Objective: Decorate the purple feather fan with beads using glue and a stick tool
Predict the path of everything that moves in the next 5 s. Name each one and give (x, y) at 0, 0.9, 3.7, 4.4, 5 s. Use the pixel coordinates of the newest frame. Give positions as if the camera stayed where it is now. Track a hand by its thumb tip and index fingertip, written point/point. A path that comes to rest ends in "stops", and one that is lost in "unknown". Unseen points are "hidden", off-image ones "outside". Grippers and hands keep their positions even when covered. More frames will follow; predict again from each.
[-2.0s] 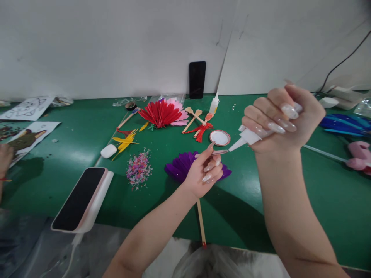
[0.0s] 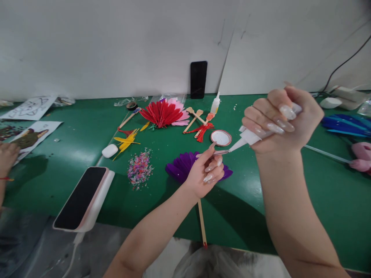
white glue bottle with yellow label: (257, 133) (263, 130) (268, 134) (274, 138) (274, 138)
pink stick tool: (214, 154) (214, 153) (147, 161) (156, 163) (165, 160)
left hand: (213, 146)/(216, 161) (213, 145)/(216, 161) (158, 155)/(158, 170) (167, 160)/(160, 178) (175, 159)/(162, 174)
right hand: (285, 88)/(294, 116) (294, 86)/(299, 112) (257, 138)/(260, 134) (300, 129)/(335, 119) (302, 130)/(337, 120)

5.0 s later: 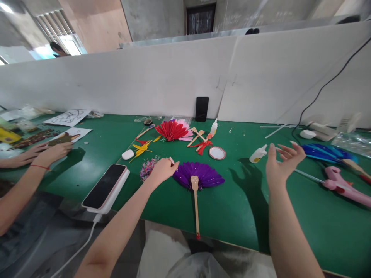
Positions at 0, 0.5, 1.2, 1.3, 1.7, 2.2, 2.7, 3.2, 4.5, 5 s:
pink stick tool: (173, 162) (172, 161) (180, 163) (180, 164) (179, 162) (178, 162) (179, 159) (180, 161) stops
left hand: (180, 163)/(170, 172) (178, 159)/(171, 171) (185, 162)/(178, 172) (186, 163)/(178, 172) (186, 160)/(181, 173) (185, 160)/(179, 172) (186, 157)/(180, 170) (187, 160)/(181, 172) stops
right hand: (271, 148)/(292, 143) (270, 148)/(292, 142) (270, 148)/(288, 145) (263, 148)/(279, 145) (227, 156)/(235, 148) (219, 158)/(221, 152) (204, 167)/(198, 165) (200, 171)/(194, 169) (196, 176)/(190, 171) (195, 176)/(190, 173)

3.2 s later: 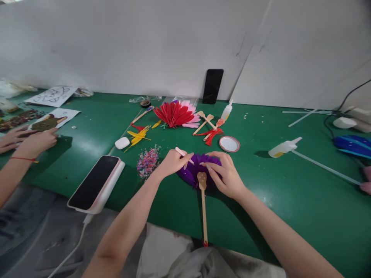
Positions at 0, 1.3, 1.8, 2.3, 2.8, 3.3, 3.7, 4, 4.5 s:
pink stick tool: (184, 155) (185, 156) (185, 155) (185, 155) (185, 155) (185, 155) (185, 155) (183, 153) (172, 145)
left hand: (194, 154)/(185, 168) (195, 154)/(186, 168) (195, 154)/(185, 168) (195, 153)/(186, 168) (195, 153)/(186, 169) (195, 153)/(186, 169) (196, 153)/(186, 168) (193, 150)/(184, 166) (180, 141)/(177, 156)
right hand: (210, 169)/(202, 165) (204, 174)/(196, 167) (203, 174)/(196, 169) (203, 174)/(196, 167) (203, 175)/(196, 169) (202, 175)/(195, 167) (202, 175)/(195, 168) (203, 175)/(195, 167) (204, 172)/(195, 166)

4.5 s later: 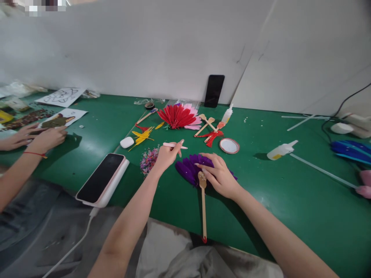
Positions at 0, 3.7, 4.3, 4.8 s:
pink stick tool: (174, 145) (92, 184) (185, 148) (186, 153)
left hand: (182, 142)/(180, 155) (95, 174)/(108, 176) (194, 146)/(188, 159) (194, 154)/(187, 164)

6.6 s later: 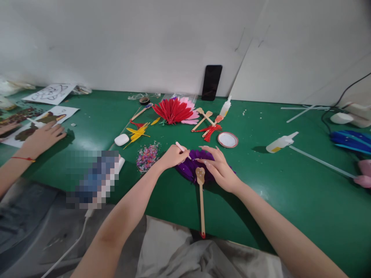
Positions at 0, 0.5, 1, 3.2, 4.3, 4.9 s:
pink stick tool: (183, 150) (181, 149) (178, 147) (112, 145) (101, 165) (127, 149)
left hand: (190, 151)/(184, 160) (187, 151)/(183, 160) (185, 149)/(179, 157) (126, 152)/(125, 140) (114, 166)/(95, 153) (135, 146)/(144, 144)
right hand: (206, 163)/(195, 161) (206, 164)/(196, 159) (200, 171)/(193, 158) (196, 168)/(192, 172) (195, 168)/(192, 172) (195, 166)/(194, 168)

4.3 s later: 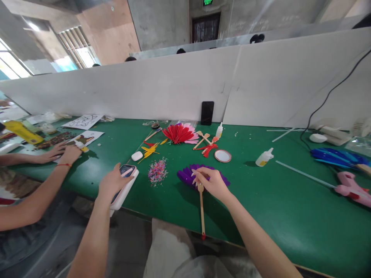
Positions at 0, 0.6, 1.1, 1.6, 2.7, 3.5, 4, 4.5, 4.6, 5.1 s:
pink stick tool: (123, 174) (148, 157) (206, 154) (206, 149) (215, 142) (217, 140) (216, 140) (219, 140) (218, 141) (209, 134)
left hand: (133, 174)/(120, 164) (155, 155)/(159, 155) (206, 141)/(216, 144) (212, 146)/(212, 153) (226, 147)/(219, 152) (225, 143)/(218, 148) (222, 144)/(217, 148) (226, 139)/(221, 149) (227, 140)/(222, 150) (220, 132)/(213, 144)
right hand: (195, 172)/(193, 177) (195, 170)/(195, 174) (210, 167)/(208, 167) (220, 161)/(218, 165) (242, 148)/(239, 152) (242, 147)/(237, 152) (241, 147)/(238, 151) (235, 149)/(230, 149) (232, 150)/(226, 149) (222, 144)/(218, 146)

